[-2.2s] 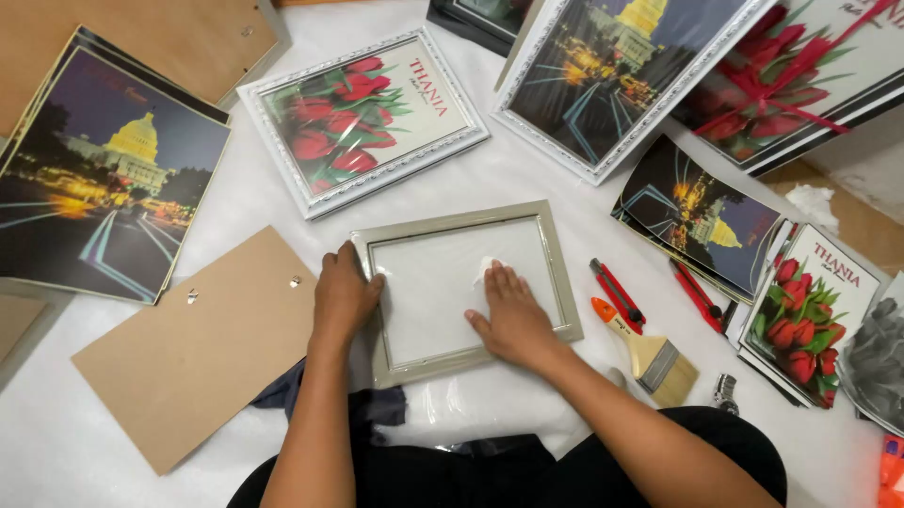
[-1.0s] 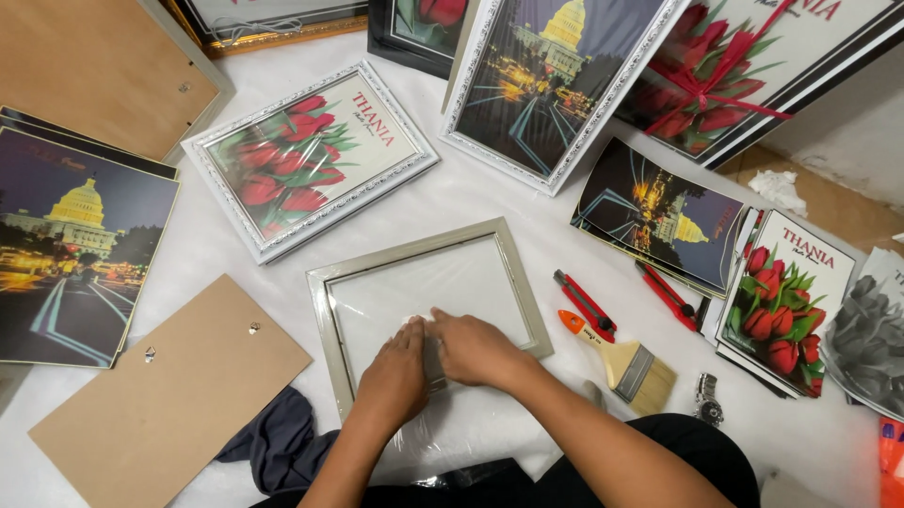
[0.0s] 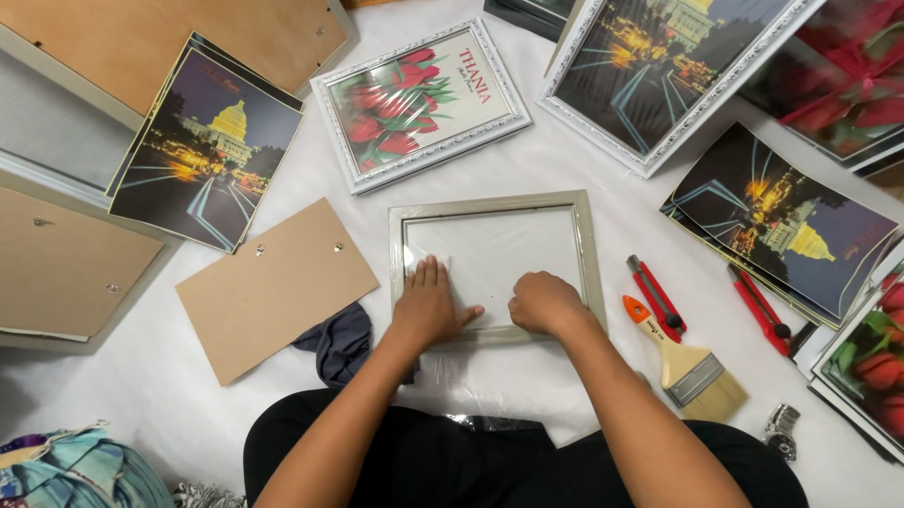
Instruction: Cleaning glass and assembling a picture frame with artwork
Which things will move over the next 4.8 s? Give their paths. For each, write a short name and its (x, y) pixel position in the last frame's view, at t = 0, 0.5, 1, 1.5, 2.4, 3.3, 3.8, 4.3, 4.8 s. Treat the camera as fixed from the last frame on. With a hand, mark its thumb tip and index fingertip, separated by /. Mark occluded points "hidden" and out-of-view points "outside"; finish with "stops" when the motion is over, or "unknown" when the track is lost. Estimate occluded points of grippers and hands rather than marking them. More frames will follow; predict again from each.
small white tissue wad: (431, 264) (466, 310) (467, 221) (501, 290) (562, 299) (470, 223) (509, 237) (486, 268) (477, 299)
left hand: (481, 306)/(439, 266) (504, 360)/(466, 315) (503, 258)/(476, 224) (527, 324)/(501, 292) (598, 333)/(564, 302) (489, 244)/(470, 225) (546, 266)/(511, 241) (520, 291)/(487, 271) (525, 319)/(481, 301)
right hand: (522, 306)/(530, 309) (518, 307)/(525, 310) (517, 303)/(522, 305) (558, 249)/(551, 245) (643, 217)/(623, 196) (637, 214)/(618, 197) (636, 212)/(618, 190) (632, 215)/(616, 195) (638, 205)/(625, 186)

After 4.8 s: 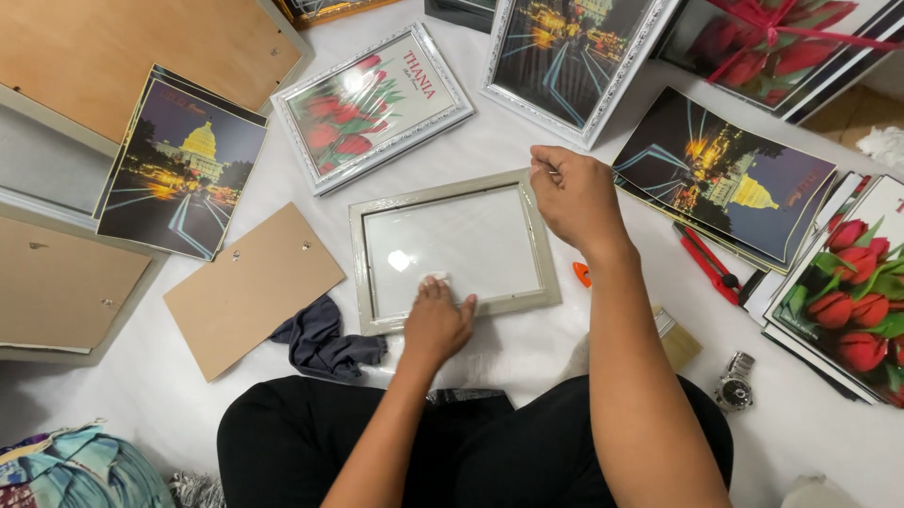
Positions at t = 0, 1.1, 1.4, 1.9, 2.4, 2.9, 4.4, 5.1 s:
small white tissue wad: (435, 284) (398, 273) (360, 256) (290, 225) (286, 217) stops
red tulip print sheet: (847, 289) (847, 289) (847, 289) (847, 289) (847, 289) (847, 289) (887, 275) outside
left hand: (477, 296)/(442, 285) (422, 287)/(422, 285) (368, 262)/(364, 262) (318, 241)/(297, 228) (339, 237)/(339, 242) (370, 247)/(365, 238) (402, 262)/(397, 248) (404, 264)/(395, 245)
right hand: (537, 172)/(529, 158) (514, 192)/(515, 178) (505, 192)/(507, 178) (479, 225)/(484, 210) (437, 278)/(442, 262) (446, 284)/(454, 268) (823, 316)/(824, 323) outside

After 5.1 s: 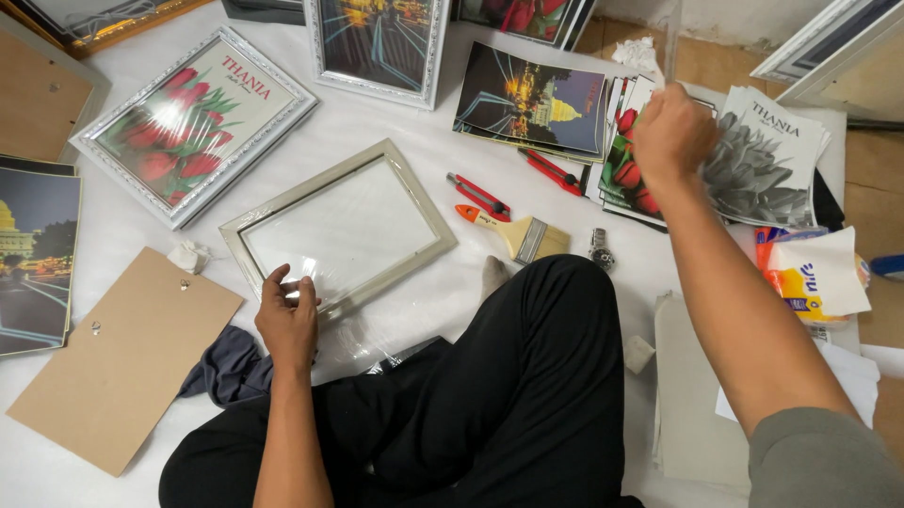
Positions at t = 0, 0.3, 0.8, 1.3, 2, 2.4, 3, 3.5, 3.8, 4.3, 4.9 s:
red tulip print sheet: (671, 71) (396, 216) (288, 222) (293, 212) (297, 215) (326, 234) (338, 252) stops
clear plastic sheet: (381, 336) (381, 336) (381, 336) (381, 336) (381, 336) (381, 336) (381, 336) (381, 336) (381, 336) (400, 340) (342, 266)
left hand: (307, 281)/(288, 269) (276, 269)/(229, 266) (226, 263)/(221, 263) (227, 281)/(212, 269) (209, 270)/(206, 270) (251, 281)/(243, 280) (263, 295)/(239, 297) (265, 297)/(236, 296) (269, 293)/(239, 291) (410, 356)/(408, 349) (300, 211)/(285, 201)
right hand: (660, 94)/(658, 103) (432, 213)/(433, 222) (370, 180)/(371, 156) (383, 182)/(379, 172) (378, 167)/(377, 158) (394, 198)/(399, 180) (403, 222)/(409, 186) (396, 227)/(396, 185) (392, 215)/(400, 183) (385, 204)/(399, 179) (407, 170)/(411, 145)

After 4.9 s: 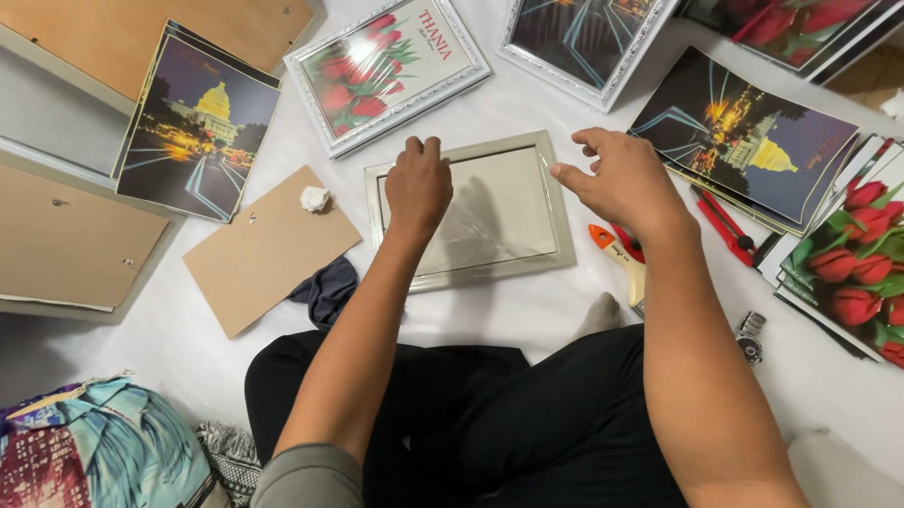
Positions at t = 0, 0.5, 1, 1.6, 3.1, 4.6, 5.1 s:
clear plastic sheet: (459, 233) (457, 214) (465, 203) stops
brown backing board with metal hangers: (271, 251) (271, 251) (271, 251) (271, 251) (271, 251) (364, 359) (504, 330)
left hand: (442, 166)/(433, 152) (502, 239)/(465, 214) (526, 213)/(495, 182) (534, 269)/(532, 250) (335, 244)/(303, 234) (114, 356)/(160, 332) (350, 404)/(377, 383)
right hand: (562, 171)/(580, 142) (566, 163)/(582, 139) (572, 161)/(586, 138) (566, 162)/(580, 140) (522, 212)/(525, 193) (517, 442)/(444, 348) (608, 376)/(630, 327)

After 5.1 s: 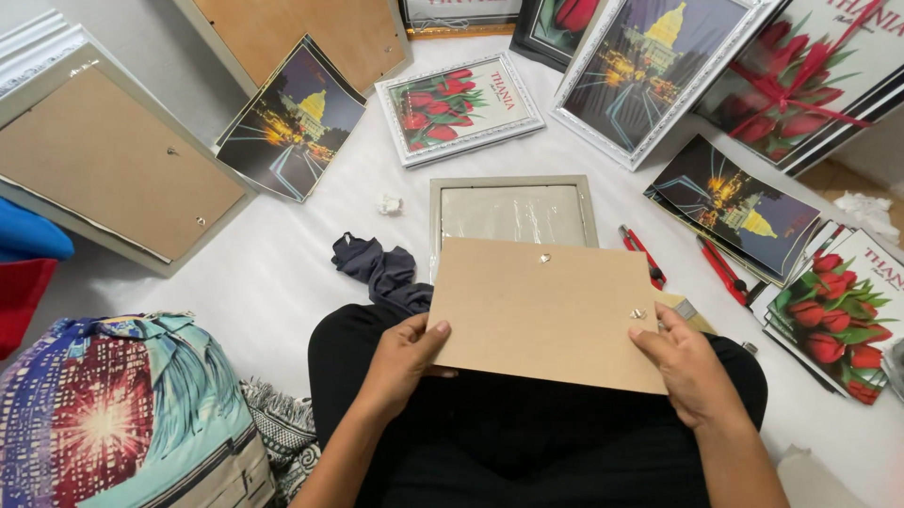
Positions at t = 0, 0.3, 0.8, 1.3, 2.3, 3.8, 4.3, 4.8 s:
gray picture frame with glass: (513, 219) (513, 219) (513, 219) (528, 221) (527, 195) (516, 224) stops
red tulip print sheet: (510, 216) (510, 216) (510, 216) (510, 216) (523, 196) (508, 208) stops
clear plastic sheet: (513, 219) (513, 219) (513, 219) (513, 219) (523, 199) (508, 212) stops
brown backing board with metal hangers: (547, 313) (552, 276) (612, 177) (602, 161) (628, 141) (489, 260) (511, 265) (514, 273)
left hand: (445, 326)/(457, 324) (459, 308)/(456, 300) (502, 274)/(505, 258) (508, 263)/(515, 248) (497, 231)/(503, 209) (469, 282)/(462, 278) (499, 294)/(498, 290) (502, 297)/(501, 292)
right hand: (640, 334)/(651, 311) (647, 275)/(645, 259) (678, 230)/(684, 229) (672, 213)/(674, 213) (690, 208)/(697, 205) (637, 211)/(636, 214) (555, 296)/(563, 251) (558, 318)/(562, 270)

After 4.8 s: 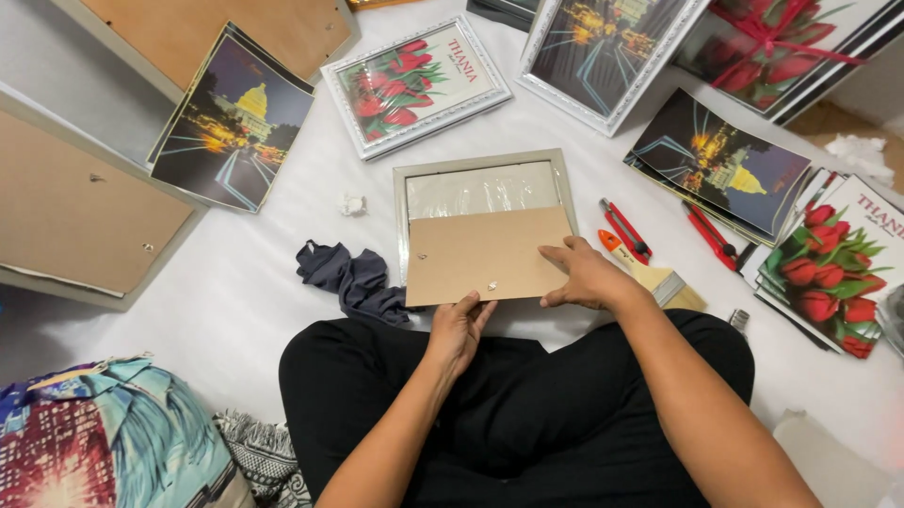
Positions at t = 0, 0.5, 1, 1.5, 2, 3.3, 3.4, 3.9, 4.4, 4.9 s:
brown backing board with metal hangers: (492, 255) (491, 255) (489, 252) (488, 254) (486, 248) (484, 242) (485, 241) (485, 236) stops
left hand: (477, 293)/(476, 285) (481, 292)/(480, 294) (448, 318)/(455, 261) (444, 301)/(450, 261) (441, 291)/(449, 263) (453, 299)/(426, 251) (452, 299)/(413, 248) (453, 294)/(413, 252) (453, 290)/(408, 254) (451, 289)/(405, 258)
right hand: (540, 310)/(542, 253) (542, 308)/(540, 256) (543, 302)/(538, 254) (555, 304)/(537, 248) (563, 285)/(539, 246) (550, 285)/(550, 239) (547, 288)/(559, 236) (548, 281)/(557, 236) (548, 276)/(569, 239) (549, 275)/(571, 241)

